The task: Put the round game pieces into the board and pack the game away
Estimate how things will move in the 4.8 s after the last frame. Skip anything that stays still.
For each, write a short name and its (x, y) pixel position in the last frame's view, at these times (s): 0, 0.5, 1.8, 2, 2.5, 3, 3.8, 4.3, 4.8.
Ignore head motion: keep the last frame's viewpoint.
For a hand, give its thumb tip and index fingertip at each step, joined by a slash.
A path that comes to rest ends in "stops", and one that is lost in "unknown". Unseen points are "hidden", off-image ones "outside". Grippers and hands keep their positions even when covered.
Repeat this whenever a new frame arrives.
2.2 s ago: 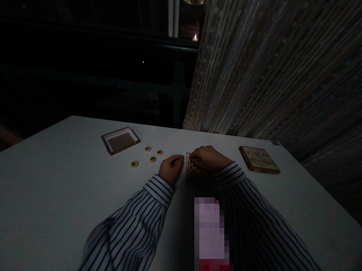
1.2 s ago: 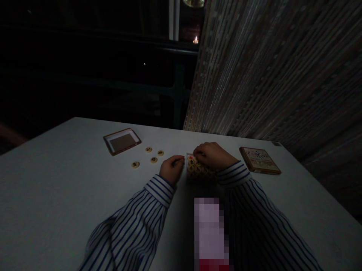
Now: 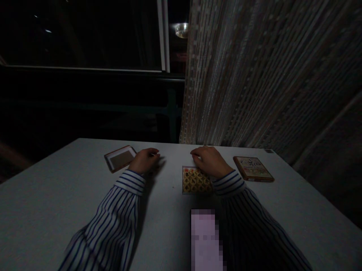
round wooden chess piece: hidden hidden (164, 159) (165, 155) (171, 153) (176, 155) (178, 154) stops
left hand: (160, 154)/(159, 152) (159, 167)/(159, 166) (165, 161)/(166, 159) (168, 158)/(169, 154) (176, 156)/(174, 151) (180, 159)/(177, 154) (181, 159)/(177, 153) (179, 155)/(179, 152) (180, 153)/(181, 151)
right hand: (194, 155)/(191, 154) (179, 152)/(178, 150) (186, 152)/(186, 149) (187, 152)/(186, 149) (187, 152)/(185, 149) (184, 153)/(181, 152) (184, 155)/(180, 152) (184, 155)/(179, 152) (183, 158)/(179, 152)

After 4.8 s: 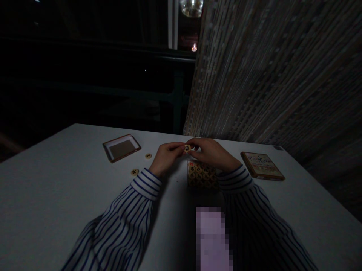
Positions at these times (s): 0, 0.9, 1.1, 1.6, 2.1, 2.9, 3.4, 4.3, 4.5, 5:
round wooden chess piece: (188, 149) (194, 153) (196, 157) (196, 160) (195, 161) (194, 162) stops
left hand: (188, 146)/(188, 145) (185, 157)/(185, 151) (185, 160)/(186, 156) (184, 163)/(186, 158) stops
right hand: (190, 152)/(185, 145) (195, 155)/(193, 152) (197, 159)/(195, 156) (197, 163)/(195, 160) (196, 163)/(194, 161) (197, 162)/(193, 160) stops

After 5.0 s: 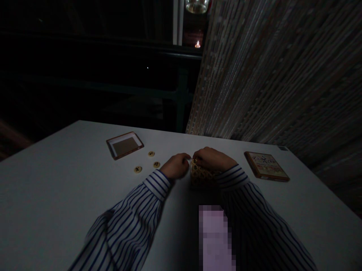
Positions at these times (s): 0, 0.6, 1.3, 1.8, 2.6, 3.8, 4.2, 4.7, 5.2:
round wooden chess piece: (138, 169) (138, 169) (138, 169) (138, 169) (138, 169) (136, 164) (143, 162) (147, 163) (157, 163)
left hand: (188, 163)/(191, 159) (188, 162)/(191, 159) (188, 158)/(190, 155) (177, 149)/(177, 146) (129, 159)/(131, 158) (140, 166)/(141, 161) (146, 165)/(146, 159) (152, 166)/(150, 160) (163, 166)/(161, 161)
right hand: (199, 161)/(194, 160) (201, 158)/(197, 156) (204, 147)/(205, 149) (201, 145)/(202, 147) (173, 154)/(170, 152) (153, 164)/(154, 161) (163, 162)/(161, 156) (184, 156)/(180, 149) (198, 154)/(193, 148)

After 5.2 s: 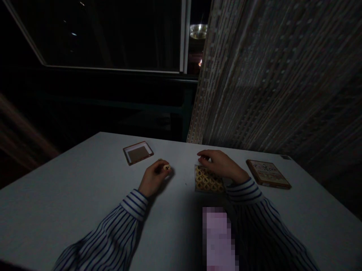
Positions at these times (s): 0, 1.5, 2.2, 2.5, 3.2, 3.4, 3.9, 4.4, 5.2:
round wooden chess piece: (166, 167) (199, 151) (204, 153) (204, 155) stops
left hand: (171, 170)/(170, 166) (201, 149)/(200, 147) (204, 152)/(204, 151) (205, 153)/(205, 153) (204, 154)/(204, 156) stops
right hand: (201, 159)/(197, 155) (209, 152)/(204, 149) (208, 153)/(204, 152) (209, 154)/(204, 154) stops

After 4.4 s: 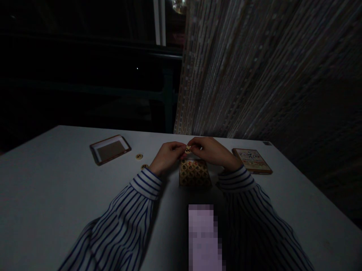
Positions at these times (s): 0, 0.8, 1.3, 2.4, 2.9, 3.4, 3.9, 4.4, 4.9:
round wooden chess piece: (188, 150) (188, 151) (189, 150) (187, 150) (189, 152) (193, 157) (194, 159) stops
left hand: (188, 148)/(188, 148) (188, 149)/(188, 149) (188, 149)/(187, 148) (187, 150)/(188, 148) (184, 151)/(185, 147) (181, 157)/(181, 154) (181, 160)/(181, 158) (182, 160)/(183, 160) (181, 161)/(183, 160)
right hand: (193, 149)/(188, 147) (192, 150)/(187, 149) (193, 148)/(188, 147) (188, 154)/(185, 147) (190, 155)/(188, 150) (195, 160)/(193, 158) stops

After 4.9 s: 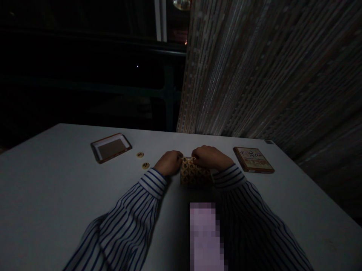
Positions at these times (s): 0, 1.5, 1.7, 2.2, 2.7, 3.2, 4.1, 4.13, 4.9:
left hand: (182, 160)/(185, 159) (182, 160)/(185, 159) (182, 160)/(186, 158) (182, 160)/(187, 159) (182, 160)/(187, 159) (181, 159)/(185, 156) (177, 151)/(178, 147) (176, 150)/(177, 147) (133, 151)/(135, 148)
right hand: (196, 161)/(194, 158) (194, 159)/(192, 159) (194, 159)/(192, 159) (194, 159)/(192, 159) (195, 159)/(192, 159) (197, 155)/(195, 155) (197, 148)/(196, 151) (197, 148)/(196, 150) (188, 148)/(185, 147)

